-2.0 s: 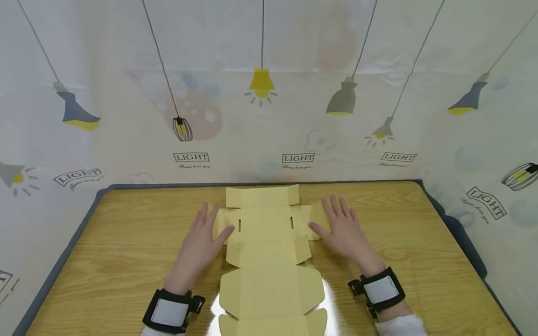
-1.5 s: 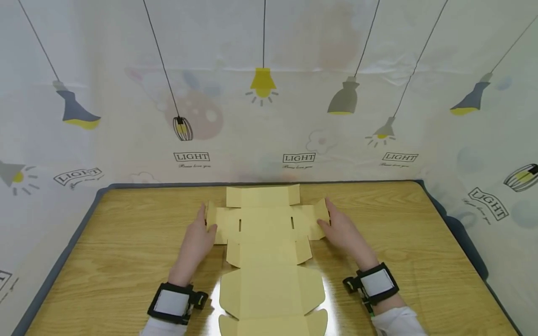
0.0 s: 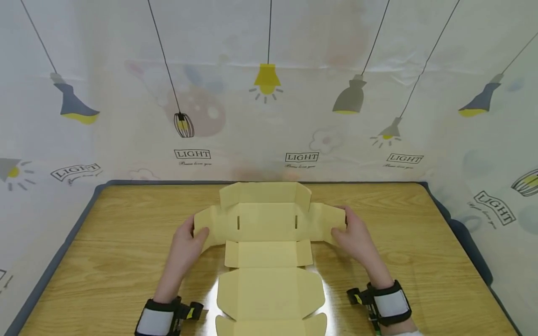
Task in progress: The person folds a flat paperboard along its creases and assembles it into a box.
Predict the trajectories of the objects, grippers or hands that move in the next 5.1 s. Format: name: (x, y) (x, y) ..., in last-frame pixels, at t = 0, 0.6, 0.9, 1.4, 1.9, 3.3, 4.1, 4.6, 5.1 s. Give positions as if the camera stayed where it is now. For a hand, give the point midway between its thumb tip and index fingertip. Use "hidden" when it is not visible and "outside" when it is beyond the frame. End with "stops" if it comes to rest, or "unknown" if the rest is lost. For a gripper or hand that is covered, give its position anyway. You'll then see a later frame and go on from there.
left hand: (211, 220) (216, 219) (215, 221) (218, 218) (221, 219) (221, 218) (223, 219) (225, 216) (239, 218)
right hand: (332, 215) (333, 213) (333, 207) (310, 195) (303, 198) (304, 209) (304, 222) stops

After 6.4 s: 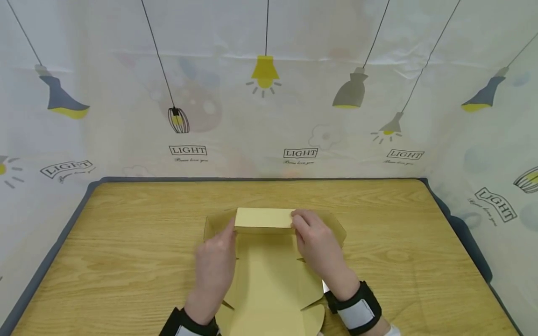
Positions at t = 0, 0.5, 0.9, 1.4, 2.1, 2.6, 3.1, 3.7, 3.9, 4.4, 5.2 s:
left hand: (239, 226) (241, 226) (242, 226) (240, 229) (241, 234) (241, 238) (242, 238) (240, 231) (231, 223) (217, 217) (218, 223)
right hand: (293, 221) (292, 230) (290, 232) (290, 234) (285, 234) (282, 236) (282, 236) (283, 236) (283, 236) (283, 235) (283, 230)

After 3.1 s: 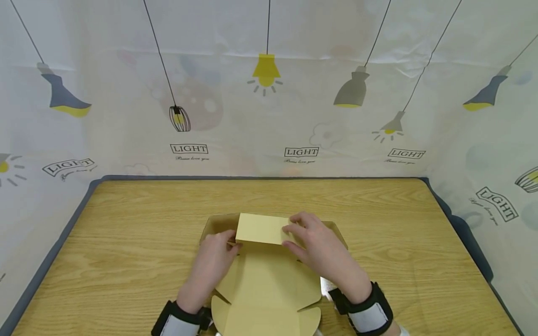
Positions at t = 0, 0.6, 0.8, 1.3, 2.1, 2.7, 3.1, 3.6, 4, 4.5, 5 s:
left hand: (243, 237) (241, 230) (232, 221) (218, 216) (219, 221) (231, 223) (231, 231) (227, 236) stops
right hand: (283, 235) (283, 235) (284, 235) (283, 234) (284, 229) (286, 222) stops

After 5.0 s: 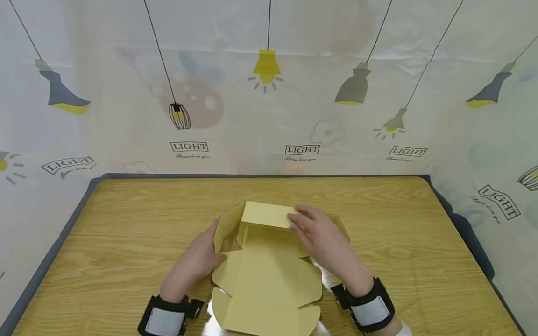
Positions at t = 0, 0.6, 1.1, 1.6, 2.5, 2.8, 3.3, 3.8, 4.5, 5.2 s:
tan paperboard box blank: (269, 256) (269, 256) (269, 256) (269, 256) (265, 256) (263, 257) (262, 258) (261, 258) (258, 258) (263, 259)
left hand: (226, 232) (240, 233) (243, 228) (245, 222) (244, 222) (242, 222) (237, 227) (236, 226) (232, 226) (239, 231)
right hand: (289, 220) (289, 220) (289, 220) (287, 223) (281, 228) (279, 230) (276, 234) (276, 234) (274, 235) (278, 233)

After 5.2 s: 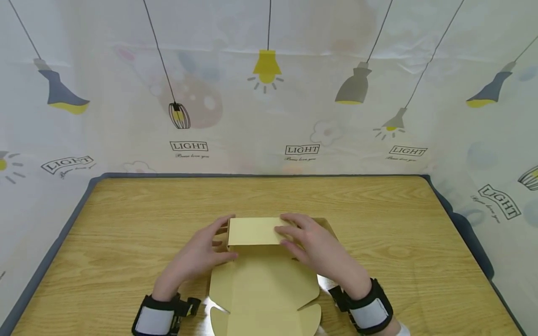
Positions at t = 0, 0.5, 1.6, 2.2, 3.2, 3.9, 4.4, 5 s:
right hand: (278, 233) (280, 232) (284, 228) (301, 232) stops

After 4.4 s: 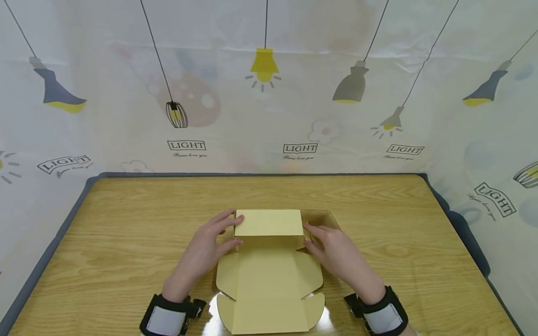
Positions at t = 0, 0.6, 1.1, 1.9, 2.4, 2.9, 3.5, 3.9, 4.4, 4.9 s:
right hand: (302, 230) (300, 232) (297, 236) (301, 231) (314, 218) (318, 214) (313, 225) (315, 230) (317, 230) (319, 233)

